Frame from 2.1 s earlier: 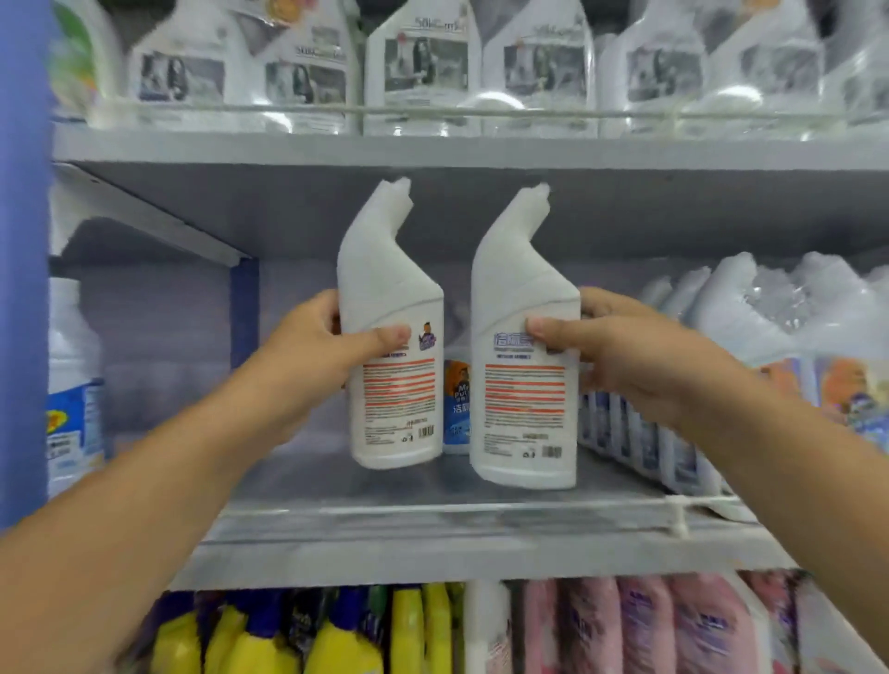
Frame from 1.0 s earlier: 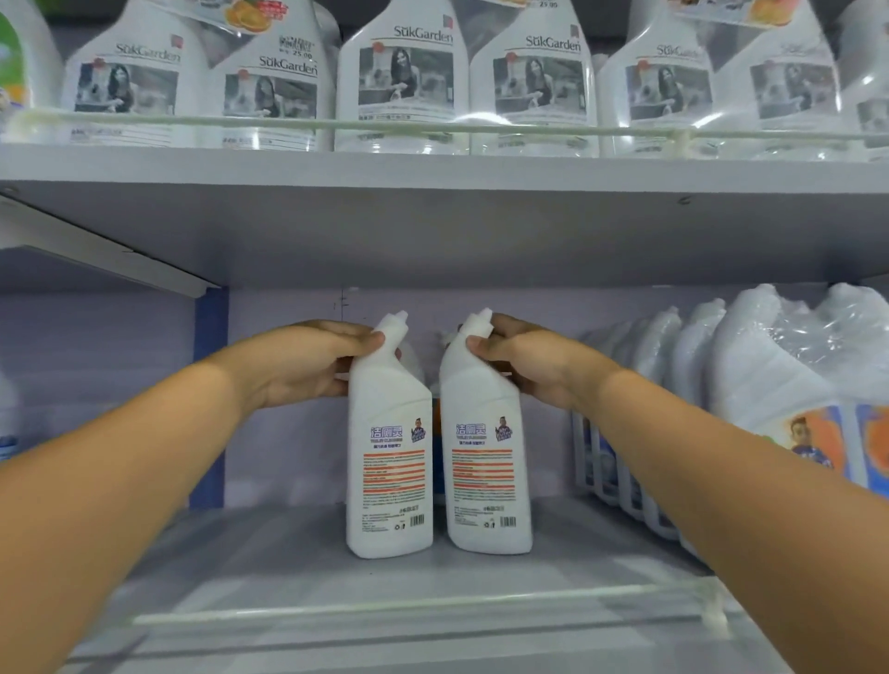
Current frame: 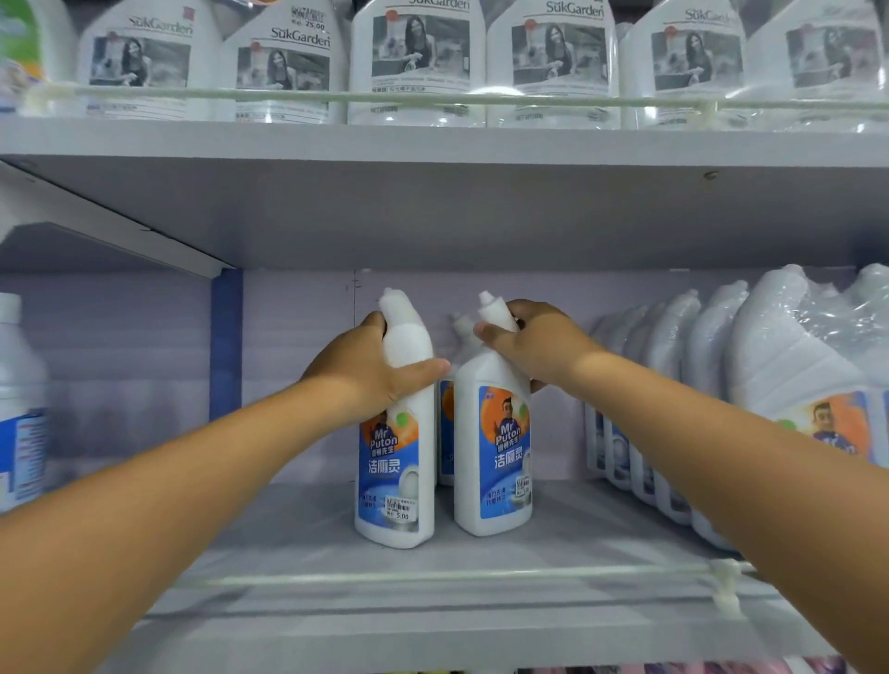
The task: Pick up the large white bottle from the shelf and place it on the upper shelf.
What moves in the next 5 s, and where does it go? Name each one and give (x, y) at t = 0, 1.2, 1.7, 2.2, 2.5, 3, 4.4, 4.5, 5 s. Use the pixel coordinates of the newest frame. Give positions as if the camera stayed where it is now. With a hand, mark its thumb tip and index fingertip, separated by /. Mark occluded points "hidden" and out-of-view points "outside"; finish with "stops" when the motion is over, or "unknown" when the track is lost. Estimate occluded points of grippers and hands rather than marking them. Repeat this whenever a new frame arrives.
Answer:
white angled-neck cleaner bottle: (396, 431) (402, 423) (406, 421) (404, 419) (407, 410) stops
white angled-neck cleaner bottle: (492, 428) (477, 412) (474, 412) stops
left hand: (447, 365)/(402, 339) (408, 403)/(407, 354) (410, 406)/(403, 360) (409, 406)/(342, 367) (431, 412)/(379, 388) outside outside outside outside
right hand: (471, 318)/(487, 327) (470, 402)/(481, 374) (468, 412)/(485, 394) (480, 408)/(510, 403) (542, 419)/(557, 406) outside outside outside outside

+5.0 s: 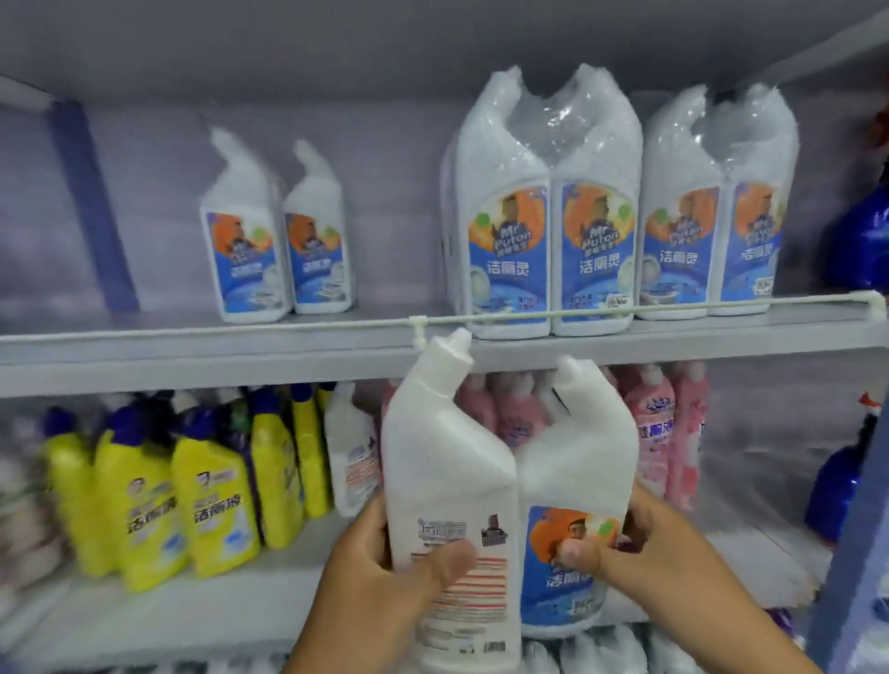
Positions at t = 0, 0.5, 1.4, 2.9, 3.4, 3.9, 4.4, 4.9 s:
white angled-neck cleaner bottle: (451, 521) (15, 164) (203, 245) (206, 246) (222, 245) stops
white angled-neck cleaner bottle: (576, 507) (262, 188) (309, 243) stops
left hand: (488, 568)/(444, 490) (17, 218)/(58, 174) (198, 219)/(205, 217) (203, 223)/(211, 188) (225, 223)/(224, 189) (226, 221)/(221, 185) (221, 230)/(222, 243) (224, 279)/(216, 256)
right hand: (554, 555)/(556, 486) (247, 253)/(281, 212) (293, 227)/(319, 232) (288, 199)/(307, 165) (294, 200)/(312, 171) (295, 198)/(309, 170) (316, 263)/(330, 261) (318, 264)/(336, 266)

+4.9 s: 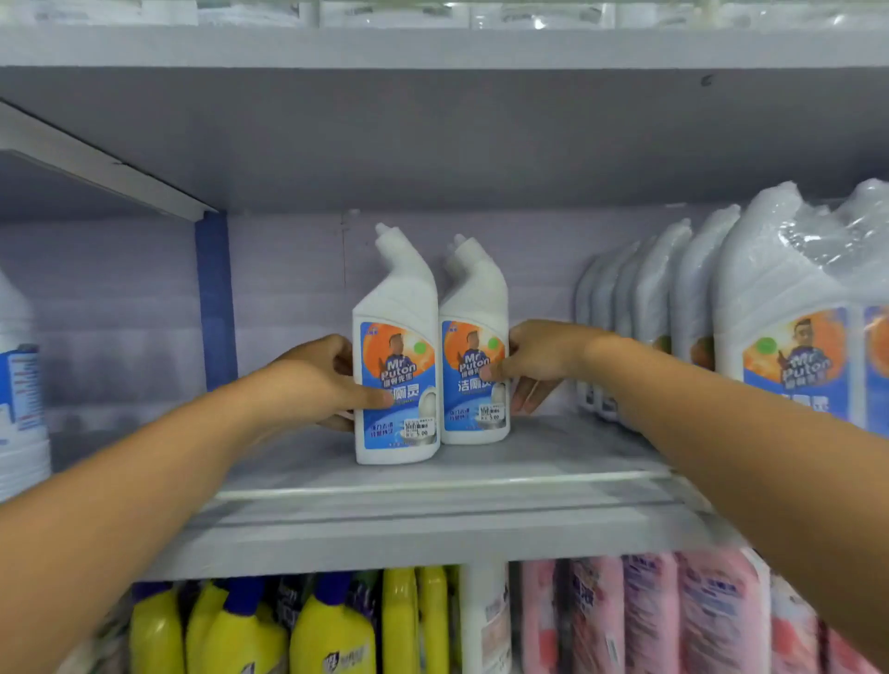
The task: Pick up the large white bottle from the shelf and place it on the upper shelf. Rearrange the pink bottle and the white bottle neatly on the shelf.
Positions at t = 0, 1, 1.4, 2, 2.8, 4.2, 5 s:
white angled-neck cleaner bottle: (396, 357) (402, 394) stops
white angled-neck cleaner bottle: (485, 621) (495, 609) (499, 605) outside outside stops
white angled-neck cleaner bottle: hidden hidden hidden hidden (588, 580) (609, 580) outside
pink cleaner bottle: (596, 618) (596, 618) (596, 618) (594, 607) (480, 604) stops
pink cleaner bottle: (650, 614) (650, 614) (650, 614) (650, 614) (640, 581) (828, 626) (817, 641)
left hand: (397, 403)/(376, 373) (523, 610)/(480, 576) (513, 583)/(480, 565) outside/(430, 630) outside/(420, 654) (629, 533)/(585, 514) outside/(588, 610)
right hand: (482, 380)/(492, 379) (660, 651)/(653, 622) (676, 664)/(675, 648) (585, 633)/(600, 625) (597, 598)/(608, 579) (812, 599)/(818, 542) outside/(597, 646)

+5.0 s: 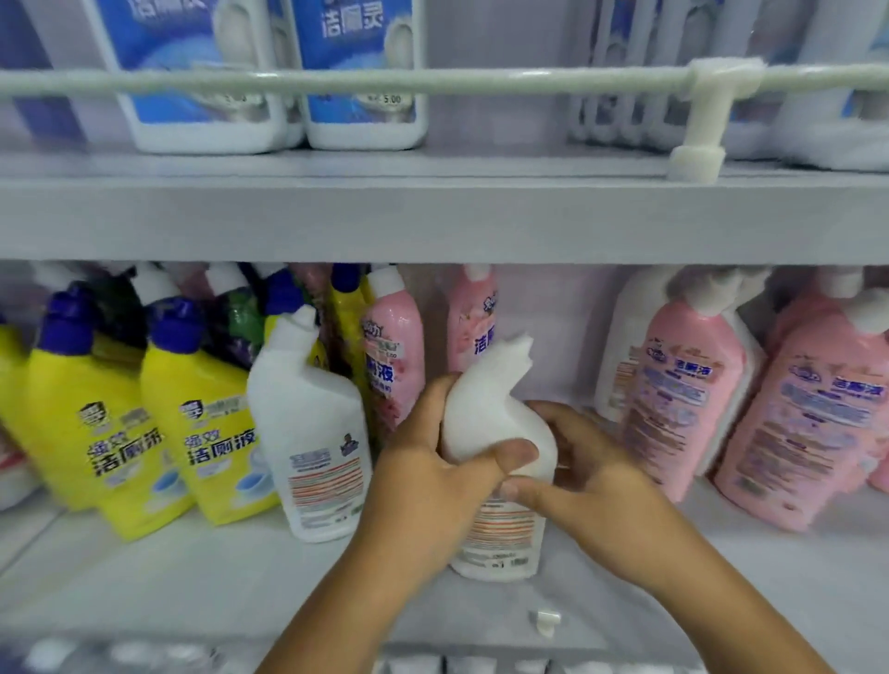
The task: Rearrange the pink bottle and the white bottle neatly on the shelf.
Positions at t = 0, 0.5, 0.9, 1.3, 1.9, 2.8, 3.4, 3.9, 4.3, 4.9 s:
white angled-neck cleaner bottle: (311, 434) (313, 432) (309, 469) hidden hidden outside outside outside outside outside
white angled-neck cleaner bottle: (499, 466) (434, 474) (415, 502) outside hidden outside outside outside outside outside
left hand: (535, 453)/(497, 375) (329, 446)/(288, 397) (312, 480)/(289, 434) unknown
right hand: (497, 489)/(509, 415) (427, 516)/(437, 438) (403, 545)/(423, 465) unknown

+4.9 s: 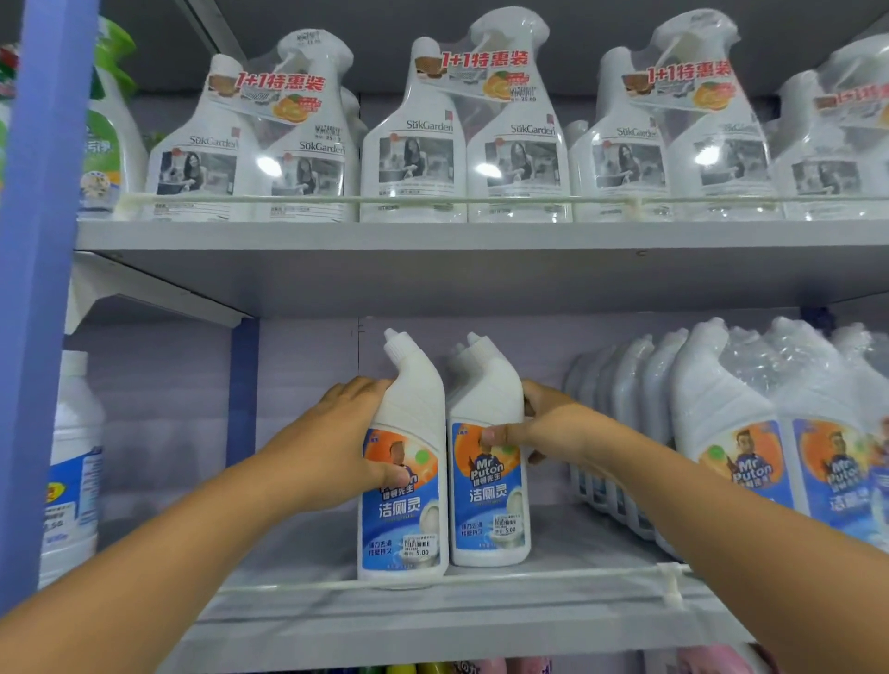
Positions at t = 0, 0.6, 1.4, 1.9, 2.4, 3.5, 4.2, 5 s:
white angled-neck cleaner bottle: (661, 666) (661, 666) (661, 666) (661, 666) (661, 666) (661, 666) (669, 658) outside
pink cleaner bottle: outside outside outside outside outside (605, 672) (595, 672) (595, 672)
left hand: (413, 469)/(404, 383) (416, 467)/(406, 391) (555, 607)/(529, 547) outside outside outside/(577, 650) (673, 619)/(648, 599) outside
right hand: (477, 435)/(488, 402) (480, 441)/(489, 425) (714, 597)/(698, 524) outside outside outside (715, 667)/(722, 622) outside

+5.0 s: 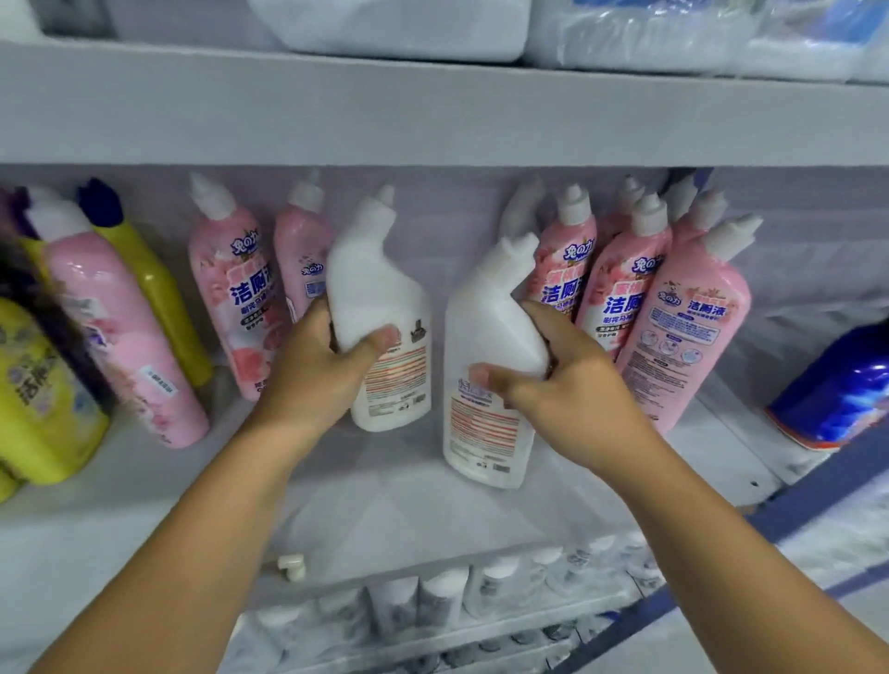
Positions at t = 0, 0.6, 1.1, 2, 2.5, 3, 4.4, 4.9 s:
white angled-neck cleaner bottle: (379, 322) (245, 572) hidden hidden hidden hidden hidden hidden
white angled-neck cleaner bottle: (493, 372) (494, 499) hidden hidden hidden outside hidden hidden
left hand: (391, 330)/(375, 302) (243, 670)/(205, 556) unknown
right hand: (474, 370)/(491, 322) (488, 542)/(510, 480) unknown

